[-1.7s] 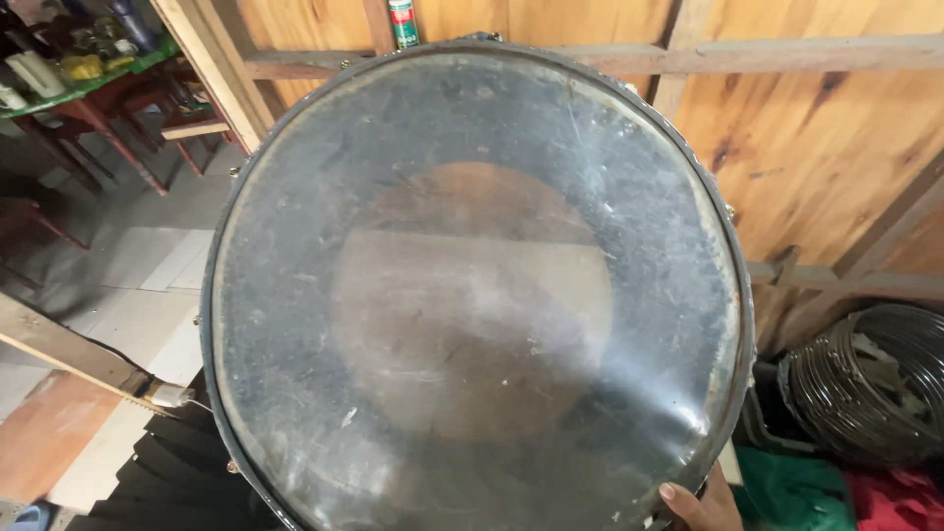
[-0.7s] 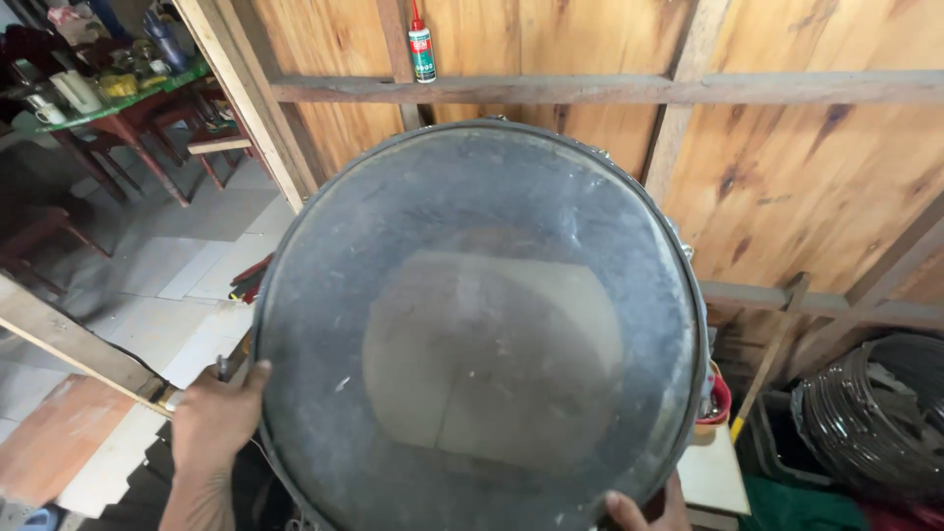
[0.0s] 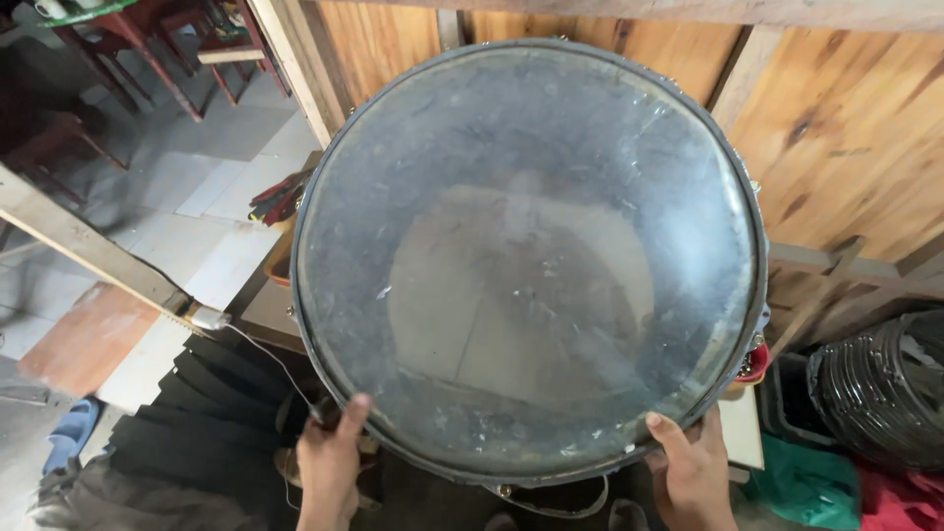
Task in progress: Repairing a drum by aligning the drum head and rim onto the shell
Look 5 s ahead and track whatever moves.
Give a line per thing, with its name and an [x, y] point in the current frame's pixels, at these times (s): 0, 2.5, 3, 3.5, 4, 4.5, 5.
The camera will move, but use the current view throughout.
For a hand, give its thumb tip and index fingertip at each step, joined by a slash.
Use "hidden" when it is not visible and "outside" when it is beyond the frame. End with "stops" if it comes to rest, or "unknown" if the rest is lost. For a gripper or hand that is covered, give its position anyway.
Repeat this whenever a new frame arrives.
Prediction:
large dark drum with translucent head: [528, 265] [511, 276] [519, 268] [527, 269] [538, 274] [534, 272] [525, 270]
metal wrench: [317, 414] hidden hidden [347, 478] [344, 479] [340, 450] [338, 445]
right hand: [656, 409]/[680, 380] [610, 64]/[645, 68] [608, 73]/[648, 67] [598, 62]/[648, 87] [675, 112]/[721, 70] [705, 356]/[739, 319] [725, 375]/[710, 368]

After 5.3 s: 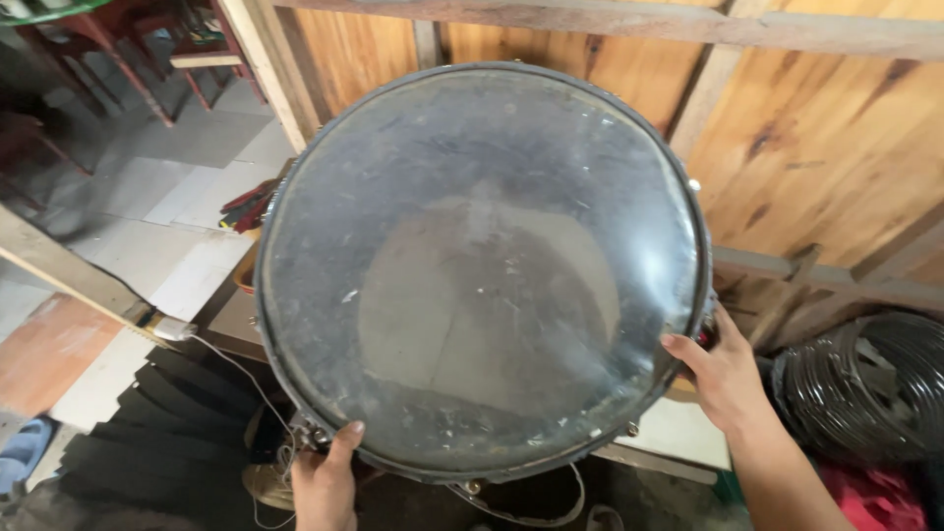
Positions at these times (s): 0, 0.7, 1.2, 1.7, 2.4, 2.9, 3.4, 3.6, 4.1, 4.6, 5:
large dark drum with translucent head: [482, 274] [457, 264] [479, 255] [489, 231] [505, 228] [498, 226] [516, 232] [521, 237] [537, 236] stops
metal wrench: [299, 438] [303, 440] [350, 358] [334, 332] [446, 388] [502, 367] [462, 361] [443, 362] [519, 399] [589, 391] [592, 375]
left hand: [356, 420]/[351, 427] [346, 414]/[340, 471] [395, 339]/[390, 366] [358, 305]/[366, 319] [459, 373]/[453, 372] [545, 361]/[507, 359] [499, 355]/[502, 378] [466, 361]/[464, 389] [528, 409]/[531, 410] [575, 362]/[585, 370] [573, 353]/[578, 355]
right hand: [663, 335]/[675, 302] [655, 313]/[670, 272] [649, 268]/[654, 245] [651, 234]/[662, 227] [615, 302]/[620, 265] [617, 288]/[619, 258] [608, 317]/[612, 290] [581, 338]/[584, 312] [586, 352]/[584, 326] [577, 359]/[582, 331] [602, 367]/[589, 333]

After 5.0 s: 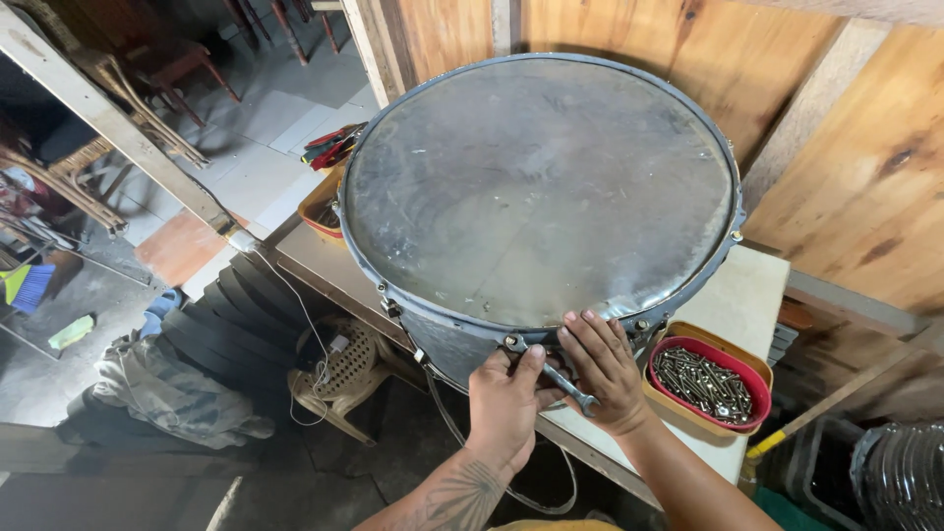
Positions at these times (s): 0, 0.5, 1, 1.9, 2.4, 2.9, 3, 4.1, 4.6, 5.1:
metal wrench: [553, 375] [510, 400] [514, 395] [547, 370] [555, 364] [479, 370] [422, 328] [493, 276] [521, 381] [543, 364]
left hand: [539, 348]/[546, 352] [522, 361]/[524, 379] [516, 358]/[521, 379] [531, 348]/[537, 356] [531, 340]/[539, 351] [476, 387]/[476, 386] [450, 351]/[440, 341] [468, 287]/[457, 294] [534, 396]/[530, 397] [562, 363]/[560, 361]
right hand: [566, 370]/[561, 332] [548, 355]/[555, 336] [552, 358]/[554, 336] [560, 386]/[558, 336] [585, 403]/[563, 330] [566, 362]/[559, 337] [562, 356]/[558, 337] [564, 356]/[561, 341] [571, 359]/[564, 337] [601, 370]/[567, 328]

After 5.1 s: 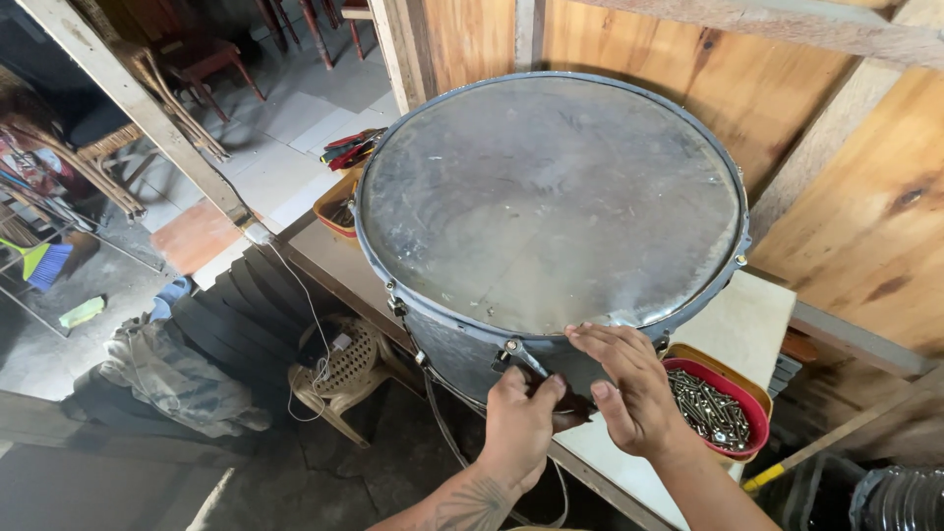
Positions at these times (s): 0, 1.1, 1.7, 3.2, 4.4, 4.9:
metal wrench: [543, 375] [515, 295] [525, 391] [509, 383] [564, 295] [508, 381]
left hand: [561, 375]/[560, 373] [512, 275]/[519, 246] [517, 416]/[516, 392] [509, 420]/[505, 403] [566, 280]/[584, 248] [524, 406]/[523, 399]
right hand: [599, 383]/[569, 339] [588, 378]/[569, 344] [551, 404]/[536, 397] [617, 331]/[504, 361] [561, 349]/[571, 328] [564, 347]/[572, 327]

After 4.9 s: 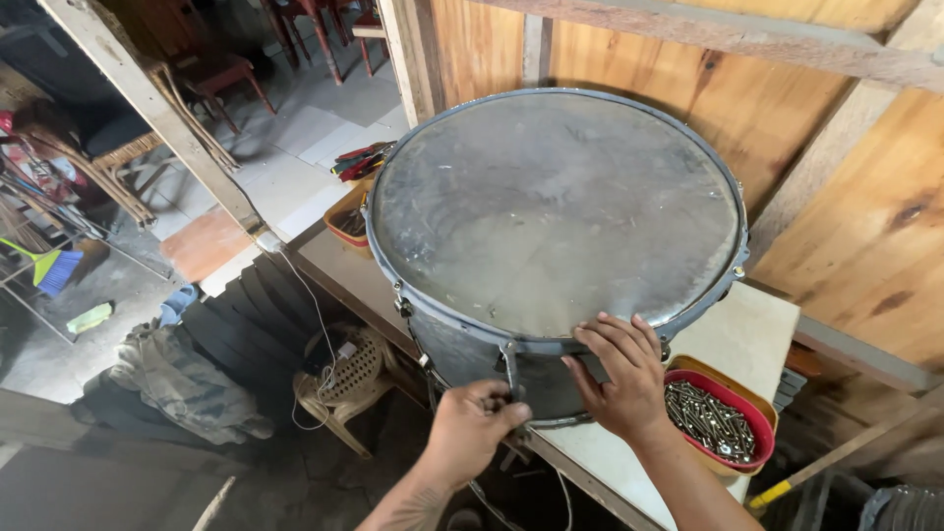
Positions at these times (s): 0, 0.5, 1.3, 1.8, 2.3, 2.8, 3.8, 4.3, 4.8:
metal wrench: [513, 386] [544, 382] [543, 384] [431, 363] [472, 324] [518, 392] [554, 374] [451, 380] [469, 319]
left hand: [529, 411]/[528, 404] [566, 386]/[563, 385] [560, 385]/[561, 379] [457, 370]/[451, 369] [464, 303]/[448, 284] [523, 423]/[514, 386] [562, 364]/[553, 379] [468, 397]/[462, 377] [458, 299]/[453, 287]
right hand: [569, 353]/[576, 334] [596, 368]/[578, 335] [592, 367]/[578, 337] [578, 363]/[575, 336] [575, 363]/[576, 337] [578, 361]/[577, 336] [598, 379]/[578, 336] stops

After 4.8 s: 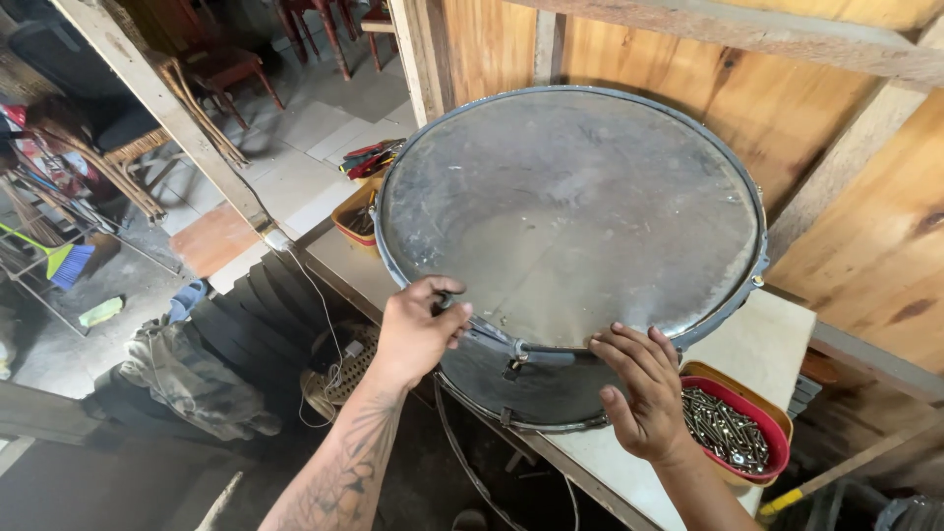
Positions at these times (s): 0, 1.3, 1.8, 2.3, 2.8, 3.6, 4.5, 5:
metal wrench: [479, 326] [564, 380] [518, 392] [398, 264] [505, 397] [509, 401] [548, 397] [563, 383]
left hand: [469, 306]/[463, 293] [578, 376]/[580, 371] [523, 421]/[512, 406] [418, 265]/[410, 255] [522, 429]/[502, 392] [522, 438]/[505, 399] [561, 405]/[554, 416] [572, 377]/[572, 386]

